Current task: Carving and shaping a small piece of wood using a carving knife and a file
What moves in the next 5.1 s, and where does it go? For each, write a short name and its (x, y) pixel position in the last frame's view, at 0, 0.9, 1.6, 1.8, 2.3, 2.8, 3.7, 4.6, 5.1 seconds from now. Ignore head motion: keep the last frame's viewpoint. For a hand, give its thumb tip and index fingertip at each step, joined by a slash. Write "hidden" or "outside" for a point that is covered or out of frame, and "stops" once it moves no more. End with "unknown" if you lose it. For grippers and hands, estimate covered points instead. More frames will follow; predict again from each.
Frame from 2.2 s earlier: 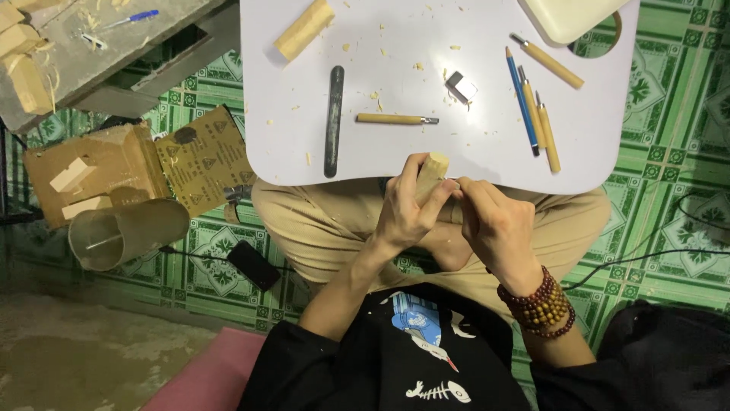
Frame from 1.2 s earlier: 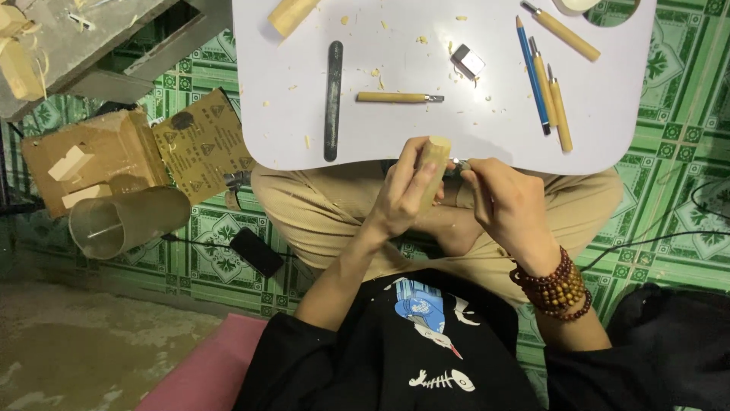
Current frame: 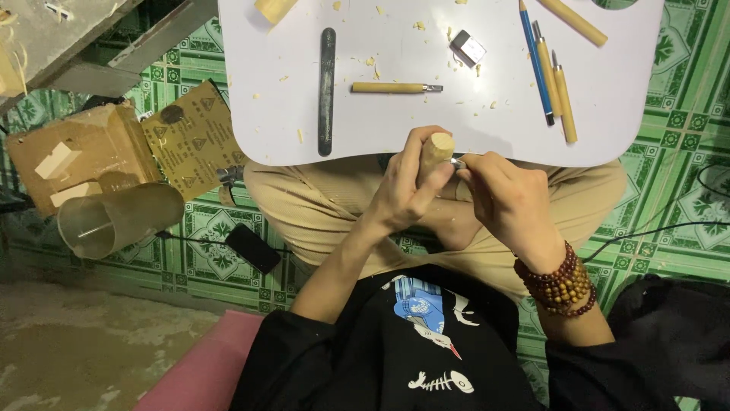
small carved wood piece: (437, 154) (429, 158) (432, 159) (431, 157) (430, 164) (429, 162) (431, 159) (428, 176) (436, 170)
black-handled craft knife: (459, 164) hidden (456, 163) (455, 161) (454, 162) (452, 170) (456, 171) (456, 177) (459, 180)
left hand: (446, 167)/(446, 140) (447, 163)/(440, 157) (450, 167)/(446, 147) (449, 165)/(443, 147) (416, 158)/(442, 134) (446, 177)/(443, 144) (431, 172)/(442, 142) (452, 183)/(439, 174) (438, 181)/(450, 158)
right hand: (465, 169)/(461, 167) (458, 173)/(453, 160) (463, 169)/(458, 160) (458, 167)/(455, 159) (457, 169)/(455, 168) (457, 174)/(453, 170) (458, 176)/(453, 173) (460, 185)/(455, 177) (467, 184)/(463, 180)

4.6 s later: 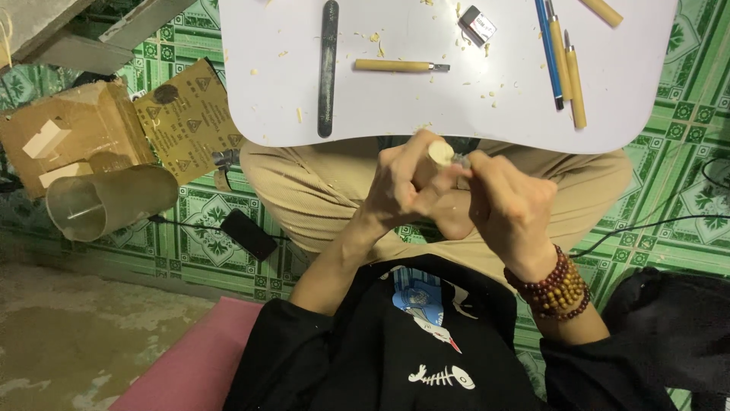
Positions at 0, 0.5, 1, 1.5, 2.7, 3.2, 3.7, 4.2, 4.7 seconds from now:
left hand: (460, 167)/(446, 158) (446, 165)/(458, 142) (461, 168)/(450, 153) (459, 170)/(448, 140) (456, 166)/(447, 137) (447, 159)/(451, 129) (459, 168)/(451, 138) (459, 162)/(447, 146) (457, 160)/(449, 155)

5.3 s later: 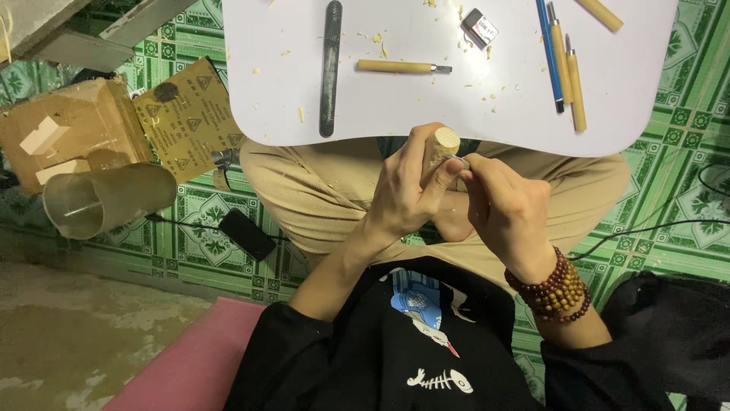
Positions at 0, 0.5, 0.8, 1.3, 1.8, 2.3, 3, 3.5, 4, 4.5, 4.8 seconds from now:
small carved wood piece: (441, 150) (435, 154) (444, 147) (450, 155) (440, 149) (441, 152) (437, 149) (413, 132) (405, 119) (407, 128) (414, 143)
black-handled craft knife: (462, 163) (466, 153) (466, 159) (469, 170) (463, 166) (471, 150) (483, 137) (508, 92) (512, 101) stops
wooden-handled angled carving chisel: (575, 86) (575, 86) (575, 86) (575, 86) (575, 86) (575, 86) (575, 86) (575, 86) (581, 68) (584, 68) (587, 76)
left hand: (458, 164)/(446, 136) (460, 160)/(448, 143) (452, 157)/(452, 128) (467, 170)/(457, 137) (458, 156)/(449, 142) (467, 163)/(448, 130) (463, 162)/(449, 138) (428, 129)/(417, 100) (410, 120)/(412, 105) (401, 120)/(417, 110) (403, 132)/(416, 116)
right hand: (466, 168)/(458, 163) (470, 162)/(468, 153) (475, 167)/(468, 163) (474, 174)/(468, 170) (464, 167)/(465, 158) (480, 161)/(473, 153) (487, 147)/(477, 144) (516, 95)/(524, 74) (580, 83)/(586, 76) stops

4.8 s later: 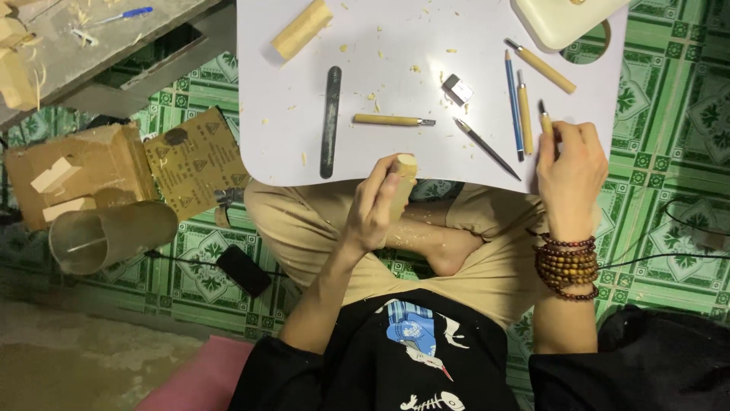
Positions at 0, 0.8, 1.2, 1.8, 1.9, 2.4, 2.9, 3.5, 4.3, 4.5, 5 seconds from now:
small carved wood piece: (403, 183) (419, 190) (419, 192) (427, 195) (428, 195) (427, 197) (426, 195) (429, 209) (421, 208) stops
wooden-handled angled carving chisel: (547, 128) (441, 204) (448, 207) (450, 221) (450, 221) (448, 212) (452, 212) (451, 227) (447, 225) (446, 223) (442, 218)
left hand: (392, 174)/(404, 159) (432, 202)/(430, 168) (438, 210)/(425, 166) (436, 210)/(430, 169) (438, 212)/(432, 169) (442, 203)/(435, 177) (429, 205)/(435, 176) (447, 218)/(440, 196) (442, 221)/(433, 197) (443, 215)/(434, 199) (436, 204)/(429, 198)
right hand: (547, 131)/(552, 127) (448, 208)/(443, 198) (449, 209)/(444, 195) (445, 223)/(436, 213) (447, 223)/(438, 213) (450, 216)/(444, 202) (451, 215)/(446, 207) (453, 228)/(443, 220) (449, 227)/(443, 222) (448, 224)/(443, 218) (442, 219)/(438, 212)

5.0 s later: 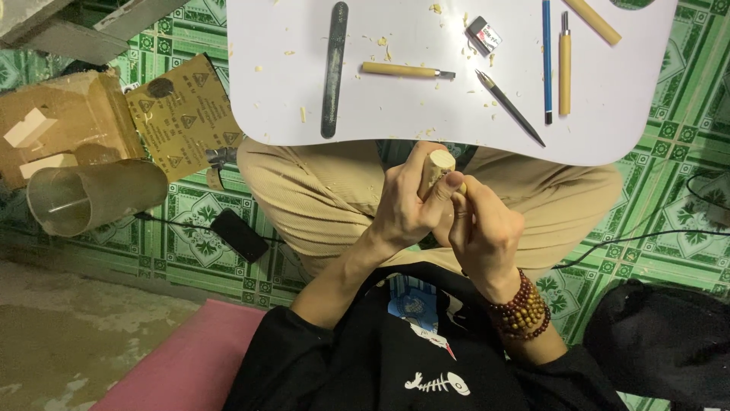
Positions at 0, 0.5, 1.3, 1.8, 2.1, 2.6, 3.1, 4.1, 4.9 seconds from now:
small carved wood piece: (437, 170) (438, 167) (434, 170) (436, 170) (438, 177) (423, 172) (392, 176) (353, 173) (408, 153)
wooden-handled angled carving chisel: (462, 188) (466, 187) (474, 177) (467, 187) (463, 199) (495, 167) (547, 75) (536, 90) (536, 90)
wooden-handled flat carving chisel: (407, 71) (407, 71) (407, 71) (407, 71) (407, 71) (407, 71) (407, 71) (446, 60) (428, 169)
left hand: (455, 172)/(447, 166) (460, 182)/(449, 154) (460, 175)/(446, 159) (444, 182)/(448, 152) (463, 194)/(450, 175) (447, 185)/(437, 167) (400, 151)/(412, 157) (352, 161)/(362, 129) (439, 168)/(425, 127)
right hand: (460, 189)/(454, 182) (461, 190)/(456, 183) (472, 183)/(465, 177) (471, 192)/(465, 186) (469, 196)/(459, 191) (491, 173)/(488, 162) (545, 97)/(549, 76) (437, 83)/(437, 75) (444, 190)/(428, 162)

